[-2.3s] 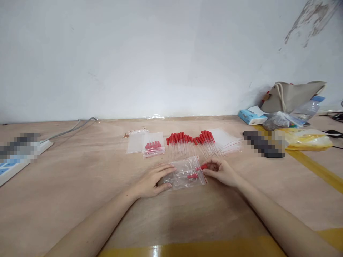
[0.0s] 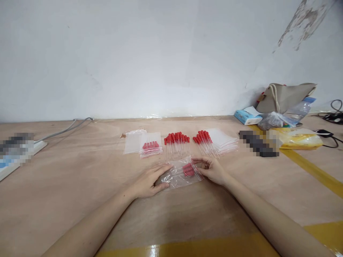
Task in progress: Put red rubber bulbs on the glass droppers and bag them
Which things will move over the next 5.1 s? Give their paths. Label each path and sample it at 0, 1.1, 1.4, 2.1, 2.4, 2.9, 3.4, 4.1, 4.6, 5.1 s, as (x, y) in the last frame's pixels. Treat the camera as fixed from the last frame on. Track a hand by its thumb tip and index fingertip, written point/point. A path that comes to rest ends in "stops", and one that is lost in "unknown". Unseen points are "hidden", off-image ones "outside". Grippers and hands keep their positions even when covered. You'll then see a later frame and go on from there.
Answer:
glass dropper with red bulb: hidden hidden (200, 144) (191, 166) (182, 170) (180, 169) (180, 169) (180, 170) (178, 167) (178, 167)
glass dropper with red bulb: hidden hidden hidden hidden hidden hidden (199, 145) (205, 157) (202, 160) (185, 170)
right hand: (194, 170)/(191, 161) (189, 143)/(190, 141) (197, 143)/(198, 133) (199, 163)/(199, 161) (194, 165)/(191, 165) (194, 162)/(192, 165) (196, 145)/(195, 144) (203, 154)/(211, 148) (205, 156)/(211, 154) (194, 165)/(190, 164)

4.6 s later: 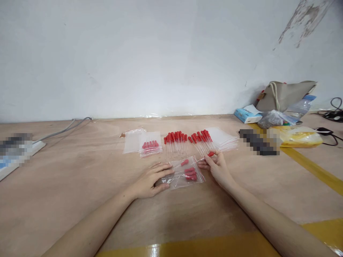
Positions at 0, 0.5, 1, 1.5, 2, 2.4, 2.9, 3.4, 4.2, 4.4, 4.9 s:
clear zip bag: (182, 173) (181, 173) (181, 174) (185, 175) (176, 172) (149, 142) stops
clear zip bag: hidden hidden hidden hidden hidden hidden (133, 139) (121, 123) (175, 175) (182, 174) (186, 175)
glass dropper with red bulb: (203, 158) (185, 169) hidden hidden hidden hidden hidden hidden hidden hidden hidden
glass dropper with red bulb: hidden hidden hidden hidden hidden hidden hidden hidden (192, 143) (194, 143) (212, 153)
left hand: (169, 185)/(176, 172) (169, 185)/(176, 171) (169, 185)/(176, 170) (168, 184)/(174, 167) (173, 167)/(176, 161) (151, 141)/(150, 134) (135, 137)/(126, 135) (120, 134)/(121, 133) (177, 203)/(184, 179) (190, 203)/(194, 178) (176, 188)/(181, 171)
right hand: (205, 155)/(211, 153) (194, 164)/(190, 163) (192, 163)/(189, 165) (194, 164)/(191, 165) (192, 170)/(187, 167) (193, 174)/(194, 175) (194, 176)/(194, 177) (194, 175)/(194, 175) (190, 142)/(193, 144) (192, 139)/(194, 143) (210, 152)/(222, 140)

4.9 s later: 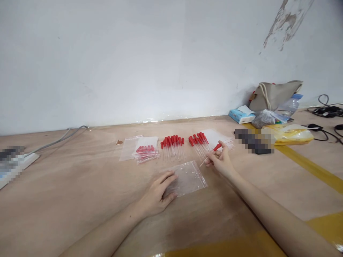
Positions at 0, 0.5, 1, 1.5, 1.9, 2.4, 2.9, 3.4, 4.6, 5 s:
glass dropper with red bulb: (210, 156) (202, 164) (194, 175) (192, 175) (187, 176) (189, 177) (186, 182) stops
glass dropper with red bulb: hidden hidden hidden hidden hidden hidden hidden (197, 144) (197, 175) (191, 177)
left hand: (175, 193)/(179, 176) (176, 193)/(179, 176) (176, 193)/(180, 175) (177, 192)/(180, 175) (177, 192)/(181, 175) (176, 190)/(178, 175) (176, 192)/(177, 185) (174, 188)/(182, 184) (175, 190)/(179, 175) (175, 190)/(180, 178)
right hand: (207, 154)/(218, 142) (205, 158)/(209, 155) (205, 175)/(202, 168) (195, 175)/(199, 171) (197, 171)/(200, 170) (201, 178)/(201, 168) (204, 178)/(200, 166) (193, 145)/(194, 141) (203, 174)/(204, 172) (201, 178)/(202, 173)

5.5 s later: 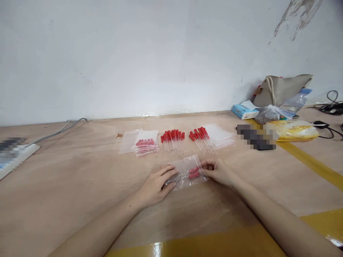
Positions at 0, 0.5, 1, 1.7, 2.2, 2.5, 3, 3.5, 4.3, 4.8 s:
glass dropper with red bulb: hidden hidden (194, 141) (206, 156) (196, 162) (188, 169) (184, 169) (184, 170) stops
glass dropper with red bulb: hidden hidden hidden hidden hidden hidden hidden (192, 137) (208, 154) (208, 160)
right hand: (198, 170)/(196, 170) (201, 148)/(200, 147) (192, 141)/(193, 136) (206, 152)/(212, 146) (202, 162)/(201, 159) (198, 168)/(199, 165) (199, 147)/(199, 147) (192, 139)/(192, 132) (208, 151)/(217, 147) (207, 156)/(215, 151)

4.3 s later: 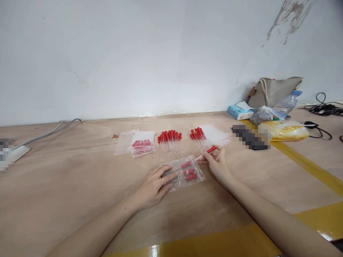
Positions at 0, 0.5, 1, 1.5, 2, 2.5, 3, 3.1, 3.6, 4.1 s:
glass dropper with red bulb: (204, 154) (204, 160) (192, 169) (181, 173) hidden hidden hidden hidden hidden hidden
glass dropper with red bulb: hidden hidden hidden hidden hidden (205, 138) (200, 138) (200, 134) (207, 154) (188, 168)
left hand: (171, 184)/(179, 174) (171, 184)/(178, 173) (171, 184)/(178, 173) (171, 184)/(176, 170) (170, 183)/(171, 178) (169, 183)/(172, 178) (168, 182)/(172, 177) (168, 183)/(172, 178) (168, 181)/(173, 176) (169, 185)/(170, 163)
right hand: (204, 152)/(213, 148) (204, 156)/(211, 151) (196, 169)/(196, 166) (196, 166)/(192, 160) (198, 160)/(197, 161) (202, 134)/(206, 133) (198, 136)/(199, 138) (199, 132)/(199, 134) (206, 151)/(215, 145) (195, 166)/(196, 164)

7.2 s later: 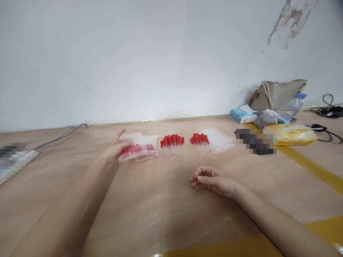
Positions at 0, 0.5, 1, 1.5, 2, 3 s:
clear zip bag: hidden (128, 143) (121, 129) (174, 181) (175, 179) (180, 177)
glass dropper with red bulb: hidden hidden hidden (210, 145) (205, 142) (206, 157)
left hand: (134, 144)/(126, 130) (125, 146)/(123, 144) (118, 133)/(117, 132) (166, 193)/(170, 184) (166, 200)/(175, 184) (176, 198)/(182, 180)
right hand: (199, 179)/(199, 179) (199, 181)/(198, 180) (199, 181)/(197, 180) (208, 144)/(209, 146) (197, 143)/(201, 146) (207, 153)/(214, 147)

